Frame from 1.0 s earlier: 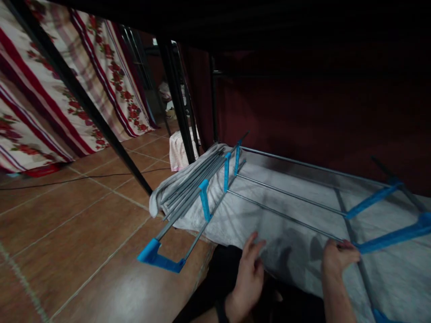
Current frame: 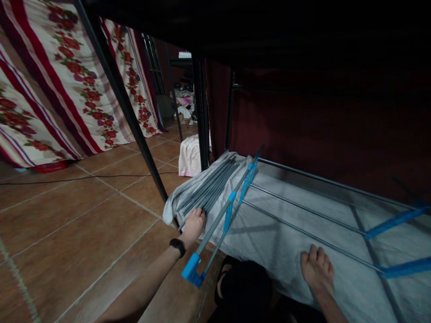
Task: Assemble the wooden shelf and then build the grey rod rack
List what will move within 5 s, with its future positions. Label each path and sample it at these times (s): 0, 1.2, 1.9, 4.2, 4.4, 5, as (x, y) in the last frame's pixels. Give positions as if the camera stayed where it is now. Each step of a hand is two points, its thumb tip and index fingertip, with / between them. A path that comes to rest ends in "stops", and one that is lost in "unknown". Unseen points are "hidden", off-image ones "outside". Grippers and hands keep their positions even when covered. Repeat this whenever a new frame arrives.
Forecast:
grey metal rod: hidden (210, 185) (215, 175) (209, 177) (196, 159) (299, 263)
left hand: (203, 218)/(205, 216) (193, 214)/(193, 221) (164, 243)/(158, 248) (181, 217)/(181, 225) (144, 240)/(145, 243) unknown
right hand: (307, 256)/(314, 246) (307, 253)/(315, 244) (309, 253)/(314, 245) (307, 254)/(313, 245) (309, 255)/(312, 244) (347, 247)/(342, 242)

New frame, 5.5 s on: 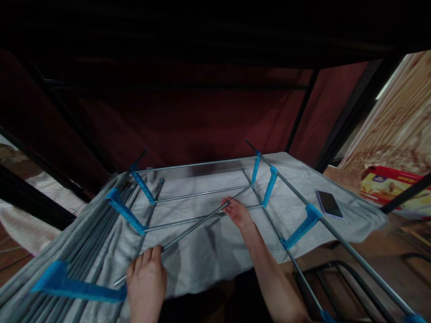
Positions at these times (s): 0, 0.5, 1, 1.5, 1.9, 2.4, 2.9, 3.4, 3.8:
grey metal rod: (199, 224) (213, 197) (214, 193) (217, 194) (217, 193) (216, 188) stops
left hand: (154, 262)/(160, 250) (176, 209)/(181, 203) (164, 207)/(158, 201) unknown
right hand: (229, 200)/(229, 199) (222, 194)/(222, 194) (214, 191)/(217, 190) (209, 192)/(211, 192) (210, 189)/(212, 189) (205, 187)/(208, 188) stops

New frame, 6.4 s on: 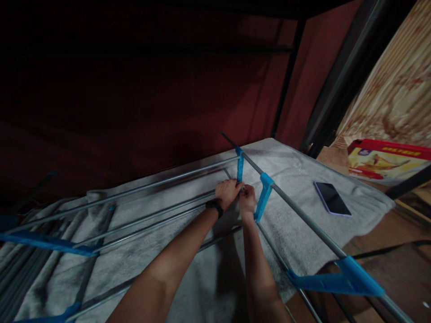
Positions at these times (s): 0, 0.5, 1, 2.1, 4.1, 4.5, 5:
grey rod rack frame with blue connectors: (192, 251) (192, 252) (196, 250) (195, 251) (184, 254) (188, 253) (183, 253)

